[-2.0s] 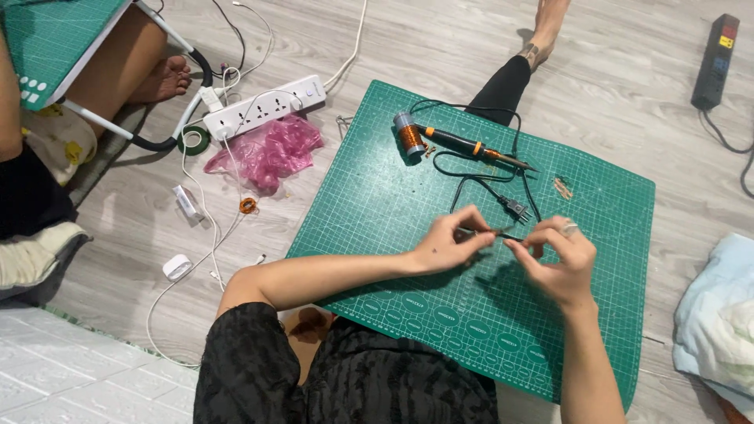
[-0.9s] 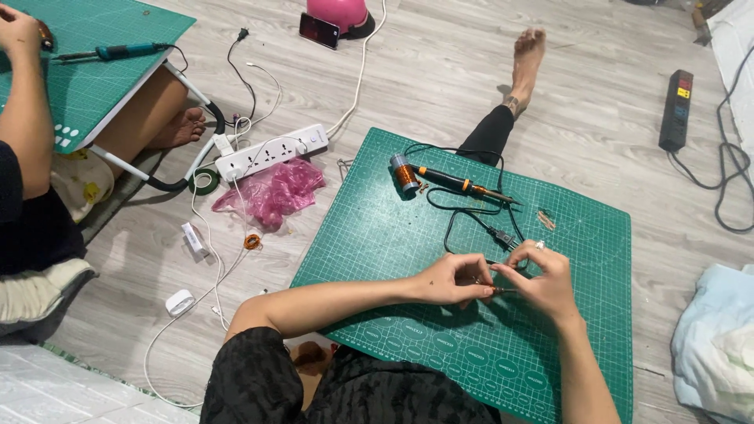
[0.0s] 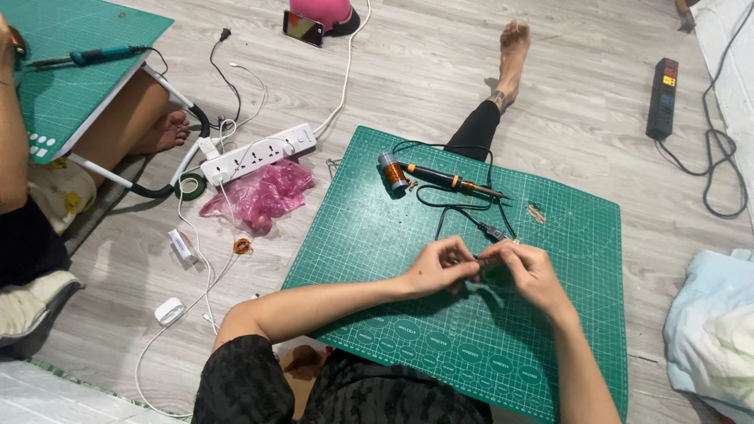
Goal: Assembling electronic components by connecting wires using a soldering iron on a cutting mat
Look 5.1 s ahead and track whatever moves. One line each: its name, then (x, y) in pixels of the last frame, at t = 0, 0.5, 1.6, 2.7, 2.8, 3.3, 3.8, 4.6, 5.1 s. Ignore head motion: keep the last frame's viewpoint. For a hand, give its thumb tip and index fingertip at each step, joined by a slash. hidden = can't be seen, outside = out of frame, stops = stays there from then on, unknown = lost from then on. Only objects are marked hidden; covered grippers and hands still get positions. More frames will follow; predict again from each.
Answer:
dark-handled screwdriver with copper wire coil: (464, 264) (463, 262) (473, 280) (459, 242) (453, 242) (469, 267) (475, 295) (473, 271) (471, 276)
left hand: (479, 267)/(475, 261) (472, 256)/(469, 251) (482, 286)/(482, 276) (466, 241)/(464, 237) (462, 237)/(459, 234) (478, 267)/(477, 263) (484, 305)/(484, 279) (486, 279)/(486, 273) (483, 287)/(483, 284)
right hand: (499, 248)/(483, 257) (483, 269)/(478, 263) (485, 264)/(493, 266) (484, 269)/(486, 273) (481, 268)/(474, 268) (486, 263)/(487, 271) (483, 269)/(495, 278) (488, 279)/(498, 280) (501, 302)/(502, 296)

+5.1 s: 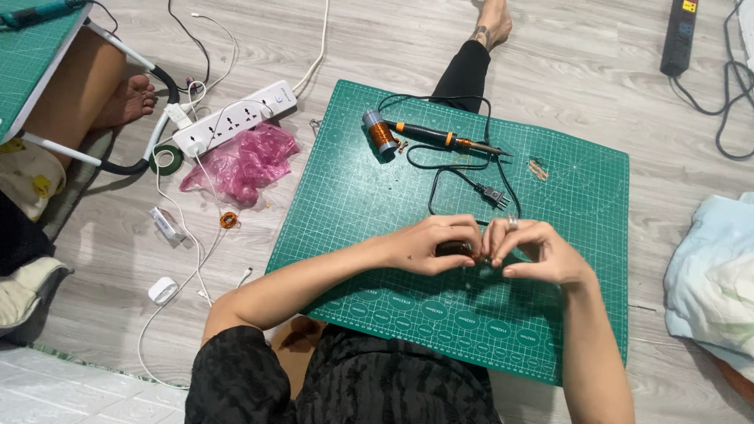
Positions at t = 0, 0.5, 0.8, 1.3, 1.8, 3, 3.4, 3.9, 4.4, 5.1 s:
dark-handled screwdriver with copper wire coil: (462, 250) (459, 235) (455, 224) (455, 213) (449, 219) (462, 237) (453, 235) (456, 235) (457, 243) (442, 242)
left hand: (475, 261)/(474, 258) (472, 243)/(476, 238) (470, 230)/(471, 224) (463, 212)/(463, 209) (458, 224)/(450, 218) (471, 244)/(479, 231) (459, 241)/(472, 231) (463, 245)/(473, 230) (463, 253)/(474, 241) (467, 292)/(467, 287)
right hand: (494, 276)/(495, 270) (491, 246)/(492, 243) (490, 232)/(485, 248) (472, 229)/(463, 226) (483, 232)/(467, 233) (480, 221)/(476, 216) (481, 221)/(472, 216) (472, 226)/(467, 217) (476, 222)/(468, 218) (452, 232)/(449, 231)

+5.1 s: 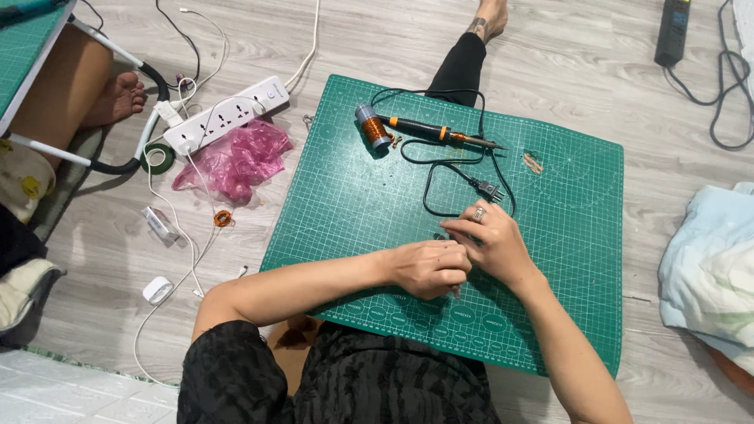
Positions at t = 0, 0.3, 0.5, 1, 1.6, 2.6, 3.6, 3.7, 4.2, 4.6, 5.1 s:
dark-handled screwdriver with copper wire coil: (439, 237) (433, 236) (429, 236) (422, 213) stops
left hand: (464, 287)/(464, 282) (450, 273)/(449, 268) (441, 238)/(441, 238) (413, 176)/(421, 180) (415, 175)/(419, 179) (417, 177)/(421, 181) (415, 176)/(420, 180) (414, 176)/(420, 180) (417, 177)/(423, 182) (418, 176)/(422, 181) (411, 175)/(415, 179)
right hand: (449, 227)/(445, 226) (449, 245)/(452, 250) (454, 244)/(456, 245) (482, 210)/(482, 211) (446, 229)/(441, 220) (499, 208)/(494, 210) (440, 247)/(436, 250) (466, 226)/(464, 222) (454, 229)/(459, 215) (464, 229)/(450, 234) (491, 235)/(468, 233)

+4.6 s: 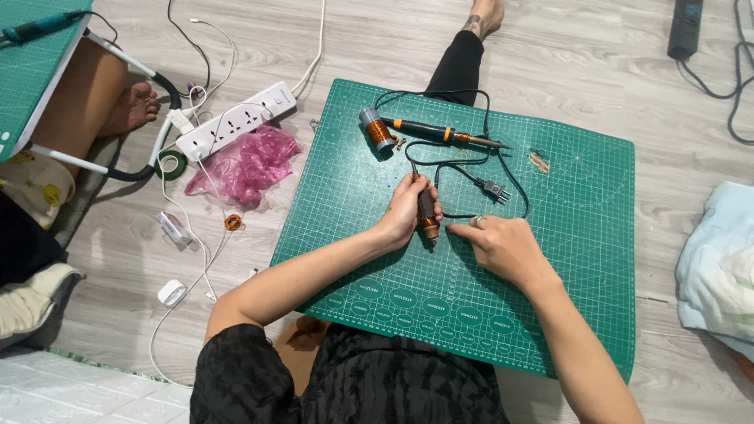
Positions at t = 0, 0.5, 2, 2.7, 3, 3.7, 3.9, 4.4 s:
right hand: (471, 229)/(456, 234) (497, 235)/(474, 233) (480, 244)/(480, 245) (554, 183)/(557, 212) (478, 206)/(476, 193) (448, 251)/(435, 256) (507, 213)/(488, 211) (487, 212)/(489, 181)

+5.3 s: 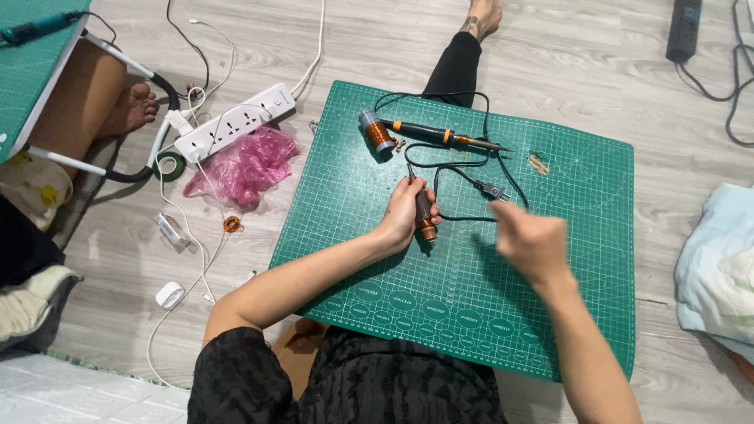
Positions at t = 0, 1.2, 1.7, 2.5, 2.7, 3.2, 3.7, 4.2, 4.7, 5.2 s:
dark-handled screwdriver with copper wire coil: (424, 214) (425, 214) (424, 213) (422, 214) (423, 213) (423, 214) (424, 214) (422, 213) (441, 217) (448, 218)
left hand: (419, 180)/(423, 183) (422, 179)/(424, 183) (416, 179)/(420, 183) (416, 179)/(422, 182) (418, 179)/(422, 182) (417, 178)/(421, 181) (416, 178)/(420, 181) (419, 178)/(424, 182) (452, 218)/(460, 218) (461, 225)/(464, 218)
right hand: (496, 211)/(490, 211) (449, 240)/(447, 240) (435, 258)/(423, 257) (507, 204)/(496, 206) (475, 216)/(471, 213) (454, 237)/(445, 237) (489, 236)/(465, 234) (524, 200)/(507, 199) (478, 236)/(473, 215) (476, 225)/(472, 221)

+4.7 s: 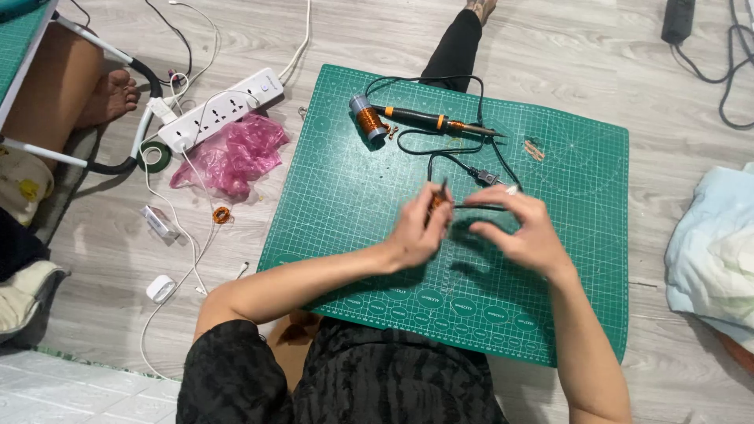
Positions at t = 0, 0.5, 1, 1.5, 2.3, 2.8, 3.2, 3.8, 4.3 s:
dark-handled screwdriver with copper wire coil: (435, 206) (443, 208) (451, 216) (460, 237) (450, 204) (457, 221) (461, 243) (453, 223) (445, 205)
left hand: (446, 207)/(454, 207) (455, 215)/(459, 208) (463, 225)/(465, 213) (474, 250)/(473, 217) (460, 205)/(457, 199) (467, 226)/(464, 217) (473, 256)/(469, 223) (469, 232)/(468, 224) (453, 202)/(449, 197)
right hand: (473, 226)/(468, 205) (471, 214)/(467, 211) (477, 215)/(475, 211) (479, 213)/(481, 210) (483, 208)/(474, 212) (481, 223)/(470, 215) (478, 207)/(480, 209) (479, 211)/(477, 217) (481, 212)/(468, 213)

